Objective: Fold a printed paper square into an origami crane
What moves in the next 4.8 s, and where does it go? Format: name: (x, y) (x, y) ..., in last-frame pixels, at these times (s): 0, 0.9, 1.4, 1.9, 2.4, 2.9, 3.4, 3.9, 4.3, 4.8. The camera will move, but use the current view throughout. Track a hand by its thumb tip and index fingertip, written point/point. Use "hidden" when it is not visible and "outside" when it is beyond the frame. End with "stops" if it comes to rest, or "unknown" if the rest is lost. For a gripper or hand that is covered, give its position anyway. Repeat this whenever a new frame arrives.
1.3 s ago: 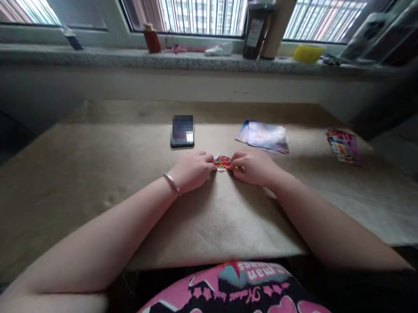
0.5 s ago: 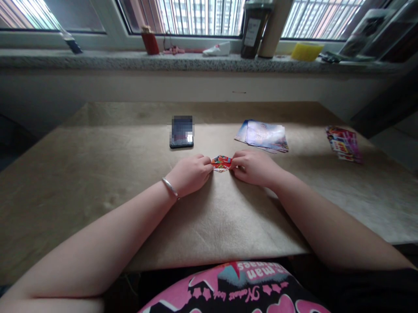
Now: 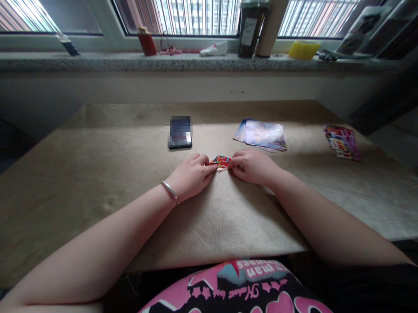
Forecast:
folded red printed paper: (221, 162) (217, 167) (217, 168) (217, 167) (215, 164) stops
left hand: (213, 172)/(217, 169) (211, 170)/(214, 166) (214, 173)/(216, 167) (217, 183)/(218, 168) (212, 171)/(214, 169) (214, 170)/(209, 169) (212, 170)/(208, 171) (212, 172)/(210, 172) (211, 173)/(211, 173) (206, 171)/(214, 170)
right hand: (233, 168)/(228, 169) (227, 171)/(219, 172) (228, 165)/(219, 168) (221, 173)/(217, 173) (219, 171)/(218, 170) (218, 173)/(215, 169) (217, 171)/(217, 169) stops

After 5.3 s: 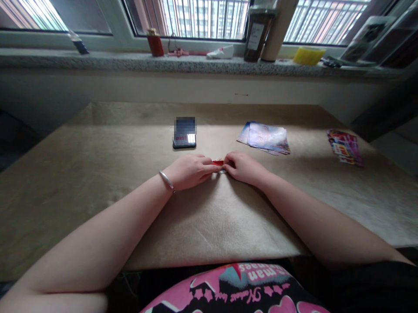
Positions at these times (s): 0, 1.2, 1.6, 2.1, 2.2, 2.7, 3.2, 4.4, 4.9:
left hand: (212, 173)/(222, 170) (214, 174)/(219, 170) (212, 174)/(219, 170) (212, 173)/(219, 169) (211, 173)/(219, 170) (209, 174)/(220, 170) (208, 175)/(219, 170) (208, 172)/(214, 173) (204, 171)/(205, 175)
right hand: (225, 166)/(225, 169) (224, 165)/(227, 168) (224, 166)/(226, 168) (223, 167)/(226, 168) (224, 167)/(226, 168) (225, 171)/(224, 173) (228, 171)/(226, 173) (228, 170)/(227, 173) (235, 171)/(235, 175)

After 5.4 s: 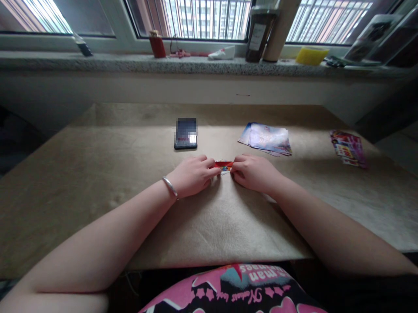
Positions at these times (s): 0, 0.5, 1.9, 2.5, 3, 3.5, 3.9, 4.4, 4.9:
folded red printed paper: (223, 166) (223, 166) (224, 167) (222, 168) (222, 168) (223, 179) (224, 174) (224, 171) (222, 170)
left hand: (212, 177)/(219, 173) (204, 174)/(214, 172) (216, 172)/(217, 163) (218, 174)/(221, 165) (218, 169)/(220, 170) (220, 178)/(220, 178) (220, 176)/(221, 176) (217, 175)/(220, 174) (215, 175)/(213, 175)
right hand: (235, 172)/(234, 175) (235, 172)/(233, 176) (228, 175)/(226, 165) (227, 169)/(227, 168) (229, 172)/(228, 173) (227, 182)/(225, 181) (230, 176)/(227, 178) (231, 174)/(229, 177) (228, 175)/(226, 175)

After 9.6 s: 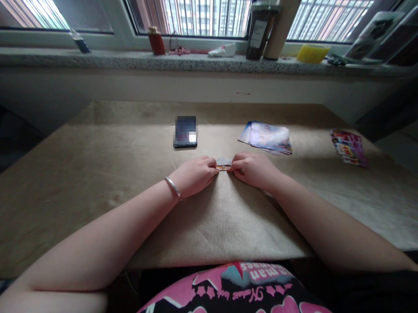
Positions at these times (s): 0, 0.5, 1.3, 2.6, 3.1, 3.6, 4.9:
left hand: (215, 174)/(217, 175) (213, 174)/(212, 177) (205, 171)/(215, 175) (214, 172)/(223, 169) (214, 171)/(220, 167) (214, 171)/(221, 169) (220, 184)/(221, 166)
right hand: (235, 170)/(230, 173) (237, 169)/(234, 173) (241, 170)/(237, 172) (233, 164)/(230, 162) (234, 165)/(232, 164) (234, 165)/(226, 162) (230, 168)/(223, 167)

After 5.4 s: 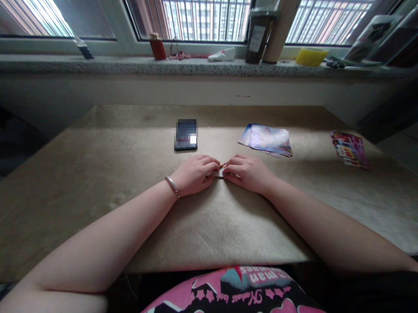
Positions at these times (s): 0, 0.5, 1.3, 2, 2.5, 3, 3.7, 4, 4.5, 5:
right hand: (225, 176)/(223, 176) (224, 173)/(224, 175) (226, 169)/(227, 171) (228, 170)/(227, 173) (229, 170)/(228, 172) stops

